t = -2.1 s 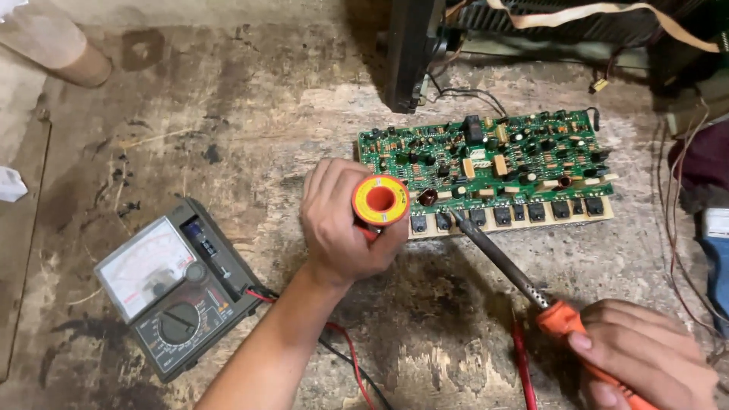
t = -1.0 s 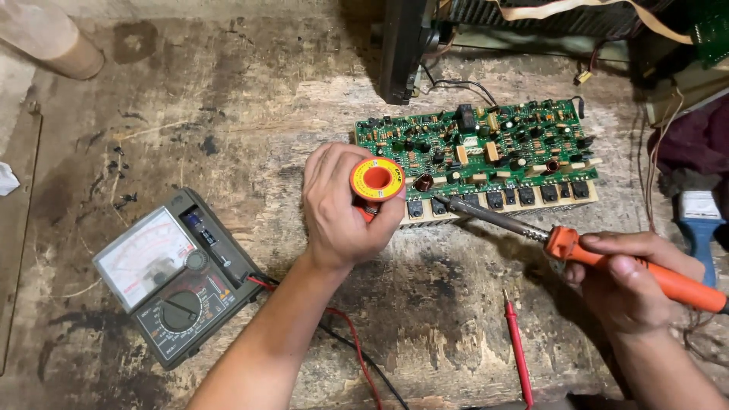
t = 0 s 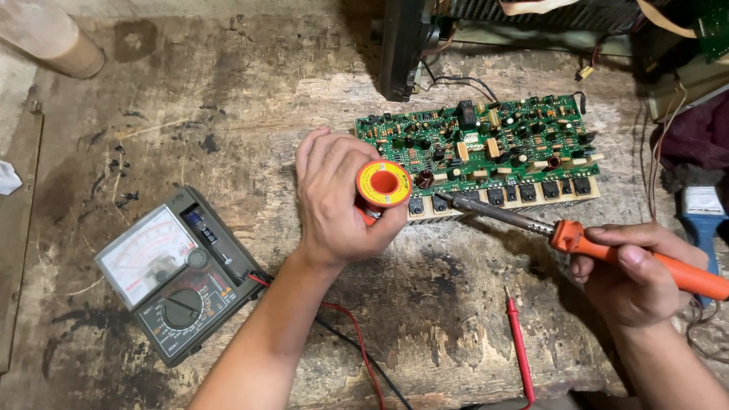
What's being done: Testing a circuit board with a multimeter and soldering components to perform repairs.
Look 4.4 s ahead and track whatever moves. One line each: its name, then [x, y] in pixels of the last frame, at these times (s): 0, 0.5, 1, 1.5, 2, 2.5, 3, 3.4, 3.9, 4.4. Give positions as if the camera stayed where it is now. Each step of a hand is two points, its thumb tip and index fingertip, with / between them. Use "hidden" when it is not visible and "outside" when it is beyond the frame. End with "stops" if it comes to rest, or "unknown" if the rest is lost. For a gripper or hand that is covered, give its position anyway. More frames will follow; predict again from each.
orange and yellow solder spool: [382, 187] [397, 200] [399, 200] [400, 199] [398, 192] [346, 158] [318, 131] [286, 116] [392, 152] [397, 154]
orange-handled soldering iron: [568, 237] [573, 236] [569, 237] [572, 236] [568, 230] [568, 229] [563, 207] [639, 167] [606, 168] [587, 170]
green circuit board on heatsink: [475, 156] [475, 156] [475, 156] [475, 156] [478, 155] [493, 165] [489, 150] stops
left hand: [402, 200]/[379, 178] [415, 224]/[391, 182] [414, 224]/[391, 181] [415, 222]/[393, 178] [416, 204]/[391, 173] [352, 156]/[354, 143] [336, 114]/[330, 126] [300, 111]/[286, 102] [414, 165]/[378, 151] [415, 165]/[386, 151]
right hand: [622, 253]/[602, 234] [627, 254]/[605, 232] [623, 253]/[599, 230] [628, 253]/[604, 231] [621, 246]/[598, 229] [615, 235]/[587, 224] [618, 215]/[586, 198] outside/[668, 167] [660, 170]/[637, 159] [633, 172]/[614, 159]

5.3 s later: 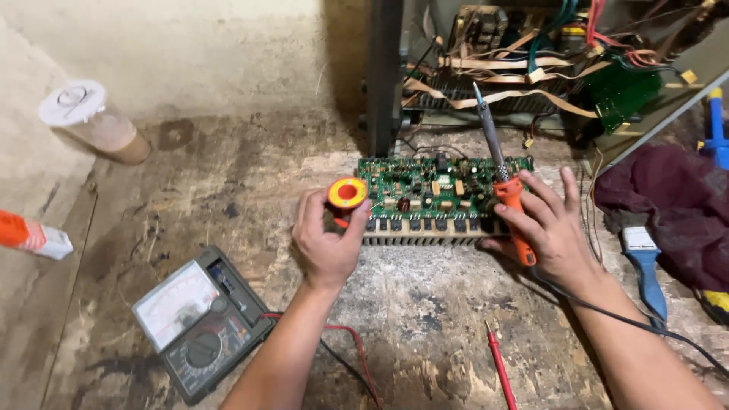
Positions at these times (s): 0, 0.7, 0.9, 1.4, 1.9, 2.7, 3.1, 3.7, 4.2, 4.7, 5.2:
orange and yellow solder spool: [347, 197] [379, 209] [387, 210] stops
orange-handled soldering iron: [508, 192] [543, 208] [529, 212] [523, 212] stops
left hand: [366, 204]/[341, 198] [397, 219]/[369, 205] stops
right hand: [485, 244]/[499, 205] [583, 208]/[565, 200] [565, 207]/[547, 203] [559, 207]/[543, 204] [554, 211]/[536, 205] stops

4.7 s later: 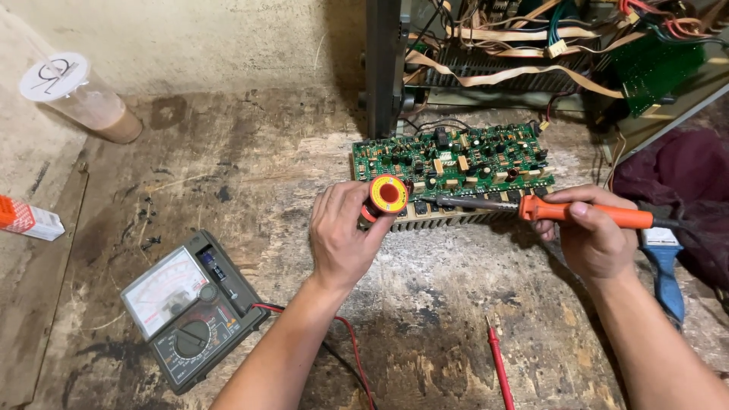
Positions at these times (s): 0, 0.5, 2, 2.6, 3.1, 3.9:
left hand: [396, 208]/[370, 190] [396, 208]/[370, 190] [395, 207]/[369, 190] [396, 209]/[370, 189] [396, 209]/[370, 189] [414, 201]/[383, 190]
right hand: [569, 211]/[552, 199] [570, 210]/[555, 200] [576, 208]/[558, 199] [569, 209]/[556, 199] [582, 209]/[563, 200] [590, 211]/[570, 200]

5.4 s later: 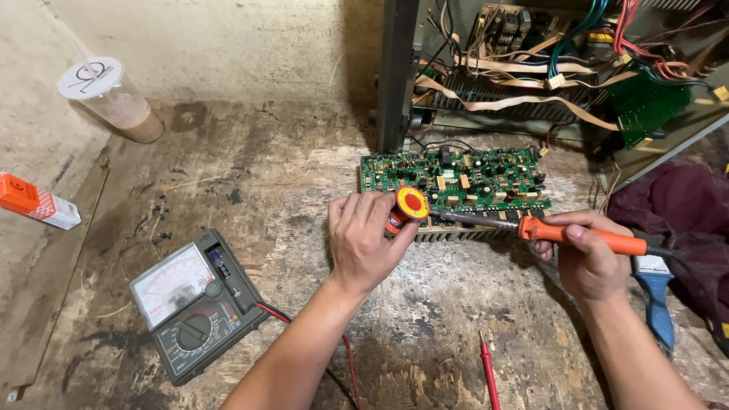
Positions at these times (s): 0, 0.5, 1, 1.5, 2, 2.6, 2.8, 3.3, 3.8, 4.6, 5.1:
orange and yellow solder spool: [408, 207] [407, 207] [408, 208] [406, 206] [406, 206] [408, 206] [408, 207] [402, 209] [462, 264] [464, 278] [400, 225]
orange-handled soldering iron: [531, 228] [532, 229] [532, 229] [532, 229] [532, 228] [531, 227] [531, 228] [570, 219] [503, 252] [532, 243] [549, 227]
left hand: [421, 214]/[396, 201] [417, 214]/[394, 202] [419, 216]/[396, 203] [417, 214]/[393, 202] [418, 215]/[393, 201] [418, 214]/[395, 202] [418, 214]/[395, 202] [418, 218]/[391, 205] [487, 281]/[450, 252] [498, 293]/[480, 258] [408, 237]/[399, 212]
right hand: [566, 230]/[555, 221] [565, 230]/[555, 223] [565, 232]/[553, 224] [567, 231]/[554, 222] [568, 231]/[555, 222] [566, 232]/[554, 223] [566, 231]/[553, 222] [620, 225]/[596, 217] [499, 293]/[508, 276] [520, 286]/[524, 271] [590, 262]/[566, 230]

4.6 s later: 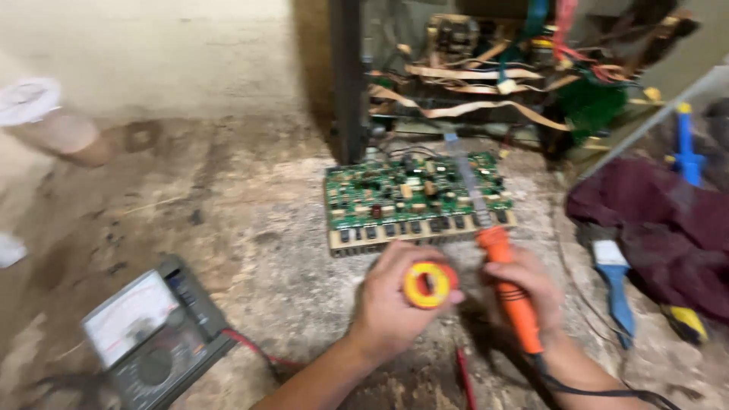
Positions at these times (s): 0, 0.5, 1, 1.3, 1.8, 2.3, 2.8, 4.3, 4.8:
orange and yellow solder spool: [428, 284] [365, 233] [363, 234] [365, 232] [366, 235] [368, 233] stops
orange-handled soldering iron: [494, 243] [508, 226] stops
left hand: [461, 296]/[443, 262] [374, 244]/[363, 221] [375, 244]/[350, 226] [377, 241]/[353, 227] [378, 244]/[353, 227] [379, 244]/[353, 225] [381, 242]/[357, 222] stops
right hand: [486, 285]/[488, 271] [546, 259]/[524, 228] [551, 227]/[529, 220] stops

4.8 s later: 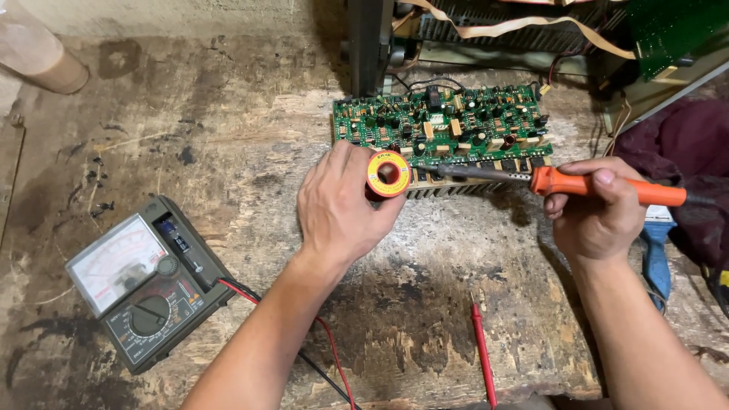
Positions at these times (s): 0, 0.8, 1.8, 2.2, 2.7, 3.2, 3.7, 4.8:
orange and yellow solder spool: [387, 175] [388, 177] [365, 160] [375, 167] [388, 165] [403, 169] [406, 167] [410, 167]
orange-handled soldering iron: [544, 181] [556, 178] outside [686, 137] [558, 223] [533, 227] [525, 225] [511, 243]
left hand: [400, 185]/[368, 164] [402, 178]/[375, 158] [375, 162]/[357, 132] [384, 171]/[365, 140] [404, 175]/[377, 151] [410, 176]/[389, 154] [413, 176]/[390, 152] [416, 174]/[394, 157]
right hand: [596, 176]/[572, 169] [618, 172]/[583, 172] outside outside [589, 259]/[574, 233] [564, 259]/[552, 235] [551, 256]/[540, 232] [522, 274]/[515, 253]

